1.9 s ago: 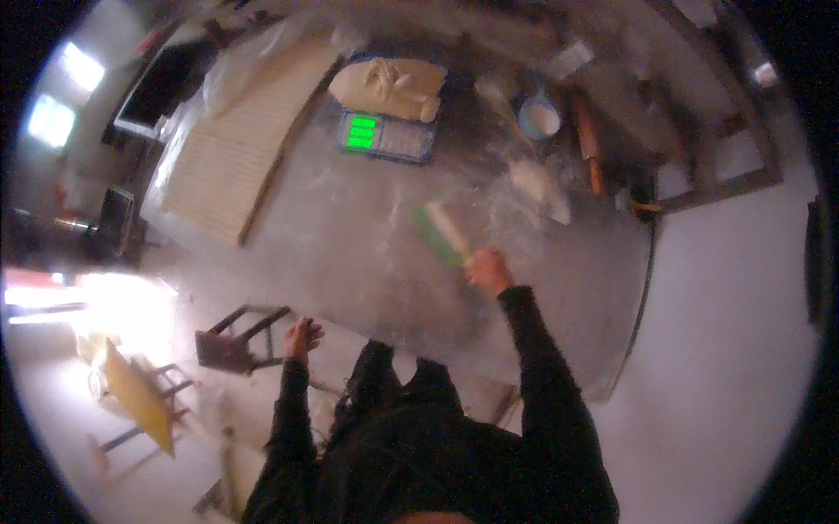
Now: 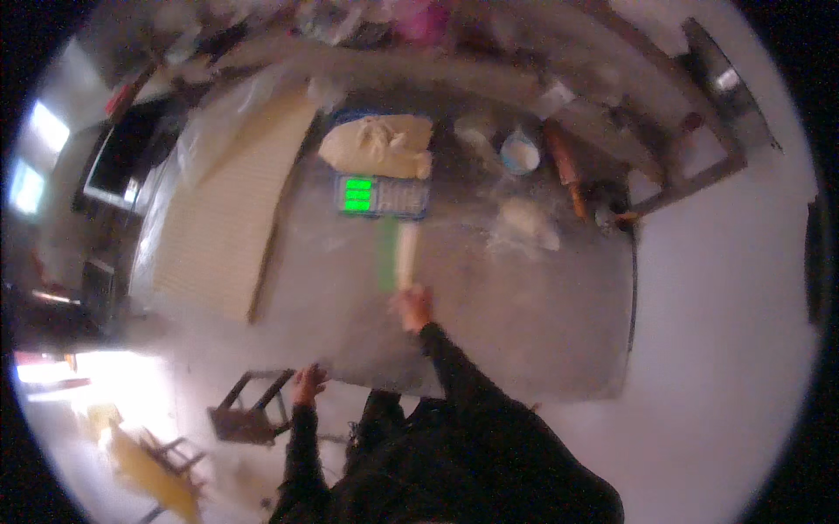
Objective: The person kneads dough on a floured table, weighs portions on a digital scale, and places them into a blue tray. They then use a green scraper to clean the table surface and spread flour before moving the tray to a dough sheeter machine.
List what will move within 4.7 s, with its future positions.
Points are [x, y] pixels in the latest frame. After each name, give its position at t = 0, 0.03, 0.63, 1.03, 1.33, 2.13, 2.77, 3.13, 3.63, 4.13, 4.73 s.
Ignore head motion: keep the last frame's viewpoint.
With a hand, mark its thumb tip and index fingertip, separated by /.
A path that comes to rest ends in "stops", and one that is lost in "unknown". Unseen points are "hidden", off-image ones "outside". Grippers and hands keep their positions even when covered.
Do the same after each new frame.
green-bristled hand brush: [399, 255] [378, 262] [458, 269] [523, 244] [525, 287] [561, 225] [590, 224] [568, 217] [517, 197] [572, 208] [589, 207]
left hand: [310, 365]/[317, 365] [313, 359]/[319, 360] [352, 359]/[357, 362] [373, 353]/[377, 356] [382, 352]/[384, 354] [386, 349]/[388, 353] [402, 337]/[402, 341] [395, 349]/[397, 353] [369, 331]/[374, 334] [349, 316]/[353, 322] [343, 281]/[345, 286]
right hand: [398, 292]/[397, 298] [378, 298]/[378, 304] [455, 300]/[454, 302] [510, 282]/[512, 281] [521, 304]/[522, 300] [551, 247]/[552, 244] [548, 251]/[550, 251] [531, 251]/[532, 250] [496, 227]/[497, 226] [561, 236]/[556, 241] [562, 253]/[564, 257]

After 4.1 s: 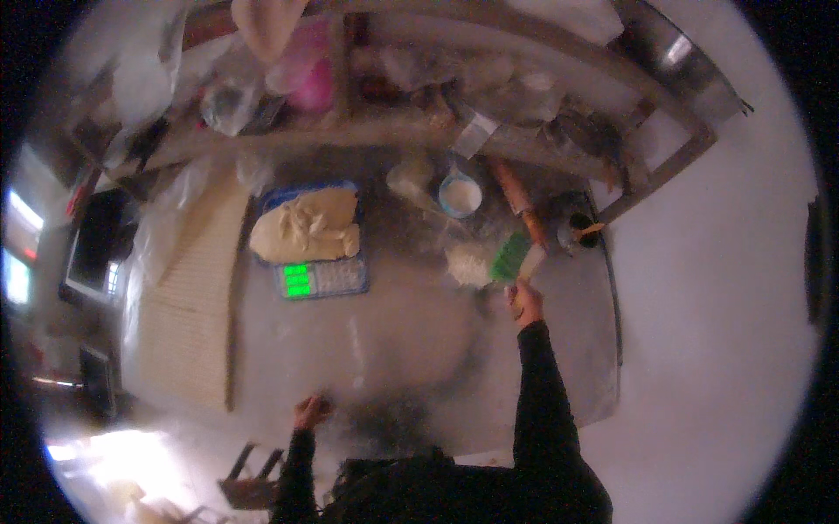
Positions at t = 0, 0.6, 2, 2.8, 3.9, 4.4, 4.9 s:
green-bristled hand brush: [518, 258] [548, 239] [542, 244] stops
left hand: [317, 396]/[324, 399] [304, 364]/[308, 367] [301, 273]/[306, 272] [305, 276]/[312, 275] [296, 250]/[312, 253] [300, 245]/[310, 246] [306, 242]/[314, 243]
right hand: [521, 276]/[516, 282] [531, 285]/[533, 288] [340, 210]/[352, 188] [337, 224]/[346, 198] [304, 201]/[308, 199] stops

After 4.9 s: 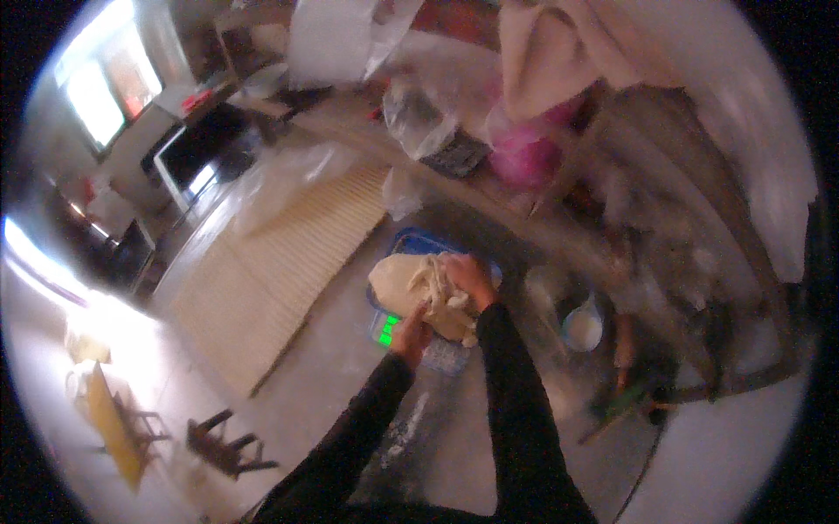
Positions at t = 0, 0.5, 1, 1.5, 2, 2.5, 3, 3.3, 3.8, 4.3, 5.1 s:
large slab of dough: [422, 292] [412, 292] [420, 293] [417, 299] [394, 430] [390, 427] [362, 463] [283, 500] outside outside outside
left hand: [424, 308]/[429, 310] [399, 303]/[413, 310] [407, 301]/[419, 298] [413, 310]/[424, 313] [392, 452]/[396, 441] [397, 435]/[401, 436] [376, 467]/[378, 459] [291, 506]/[299, 495] outside outside outside
right hand: [444, 261]/[447, 261] [441, 258]/[444, 262] [446, 257]/[450, 263] [457, 265]/[461, 279] [434, 412]/[440, 422] [428, 413]/[435, 418] [395, 435]/[412, 435] [301, 465]/[323, 463] outside outside outside

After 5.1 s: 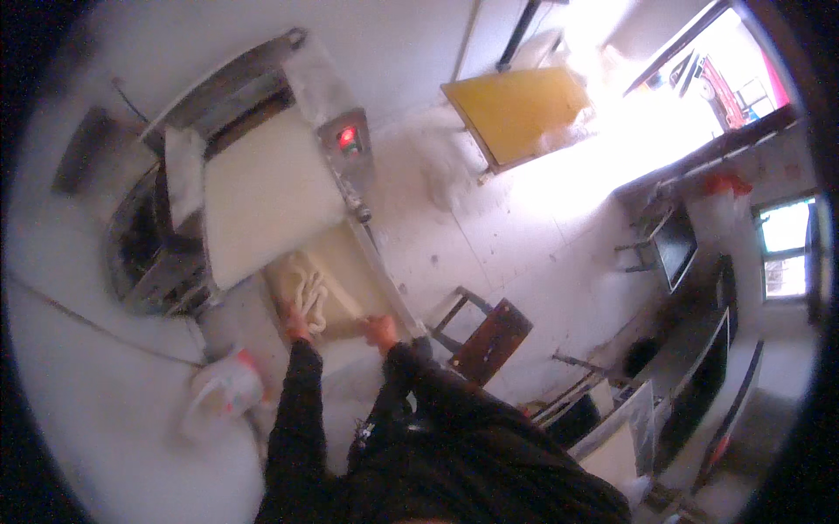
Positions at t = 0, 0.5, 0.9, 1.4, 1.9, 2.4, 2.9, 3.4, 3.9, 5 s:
large slab of dough: [319, 293] [334, 269] [311, 291] stops
left hand: [304, 298]/[301, 287] [323, 283]/[314, 267] [295, 314]/[284, 306] [338, 351]/[333, 345] [369, 421]/[356, 419] [400, 497]/[396, 496] [446, 523]/[444, 523] outside outside outside
right hand: [360, 323]/[361, 326] [369, 298]/[375, 298] [381, 213]/[374, 214] [366, 137]/[360, 142] [448, 256]/[447, 247] [395, 384]/[395, 378] [376, 465]/[374, 461] outside outside outside

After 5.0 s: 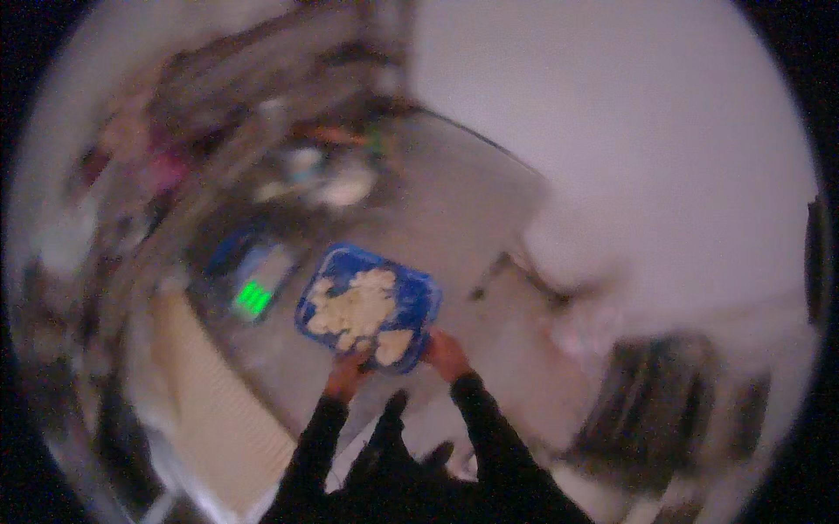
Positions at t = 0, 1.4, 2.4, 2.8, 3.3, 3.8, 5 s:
large slab of dough: [656, 465] [656, 465] [496, 340] [482, 284] [483, 329] [472, 344] [472, 344]
blue plastic tray: [367, 308] [293, 277] [356, 401] [361, 399] [374, 395] [380, 383] [384, 393]
pile of dough scraps: [355, 309] [270, 231] [369, 374] [378, 367] [392, 367] [400, 363] [467, 375]
left hand: [370, 363]/[369, 349] [287, 239]/[297, 244] [450, 345]/[460, 340] [422, 332]/[422, 331] [414, 338]/[410, 335] [479, 318]/[489, 305] [436, 354]/[442, 355]
right hand: [421, 348]/[422, 335] [257, 305]/[272, 309] [315, 406]/[322, 402] [320, 406]/[328, 403] [325, 399]/[339, 402] [333, 395]/[345, 399] [359, 402]/[370, 405]

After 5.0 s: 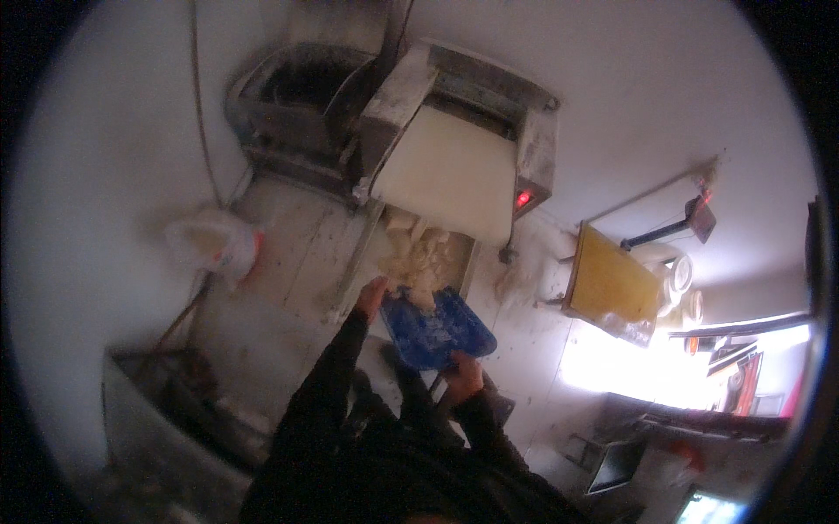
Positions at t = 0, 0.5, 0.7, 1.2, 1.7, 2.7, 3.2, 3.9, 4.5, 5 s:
blue plastic tray: [437, 327] [443, 311] [443, 320] [286, 378] [218, 492] outside stops
blue flour scoop: hidden hidden hidden outside outside outside [184, 507] [234, 503] [223, 490] outside
left hand: [391, 274]/[390, 267] [393, 265]/[392, 258] [378, 288]/[384, 286] [267, 442]/[266, 437] outside outside [270, 518]/[269, 513] [262, 510]/[261, 501] [268, 471]/[275, 465] [312, 504]/[315, 496]
right hand: [453, 355]/[455, 344] [471, 348]/[465, 340] [459, 373]/[462, 357] [309, 402]/[309, 397] [217, 505]/[222, 503] outside [194, 503]/[189, 503] [221, 475]/[226, 472] [256, 469]/[249, 473] [165, 477]/[166, 476]

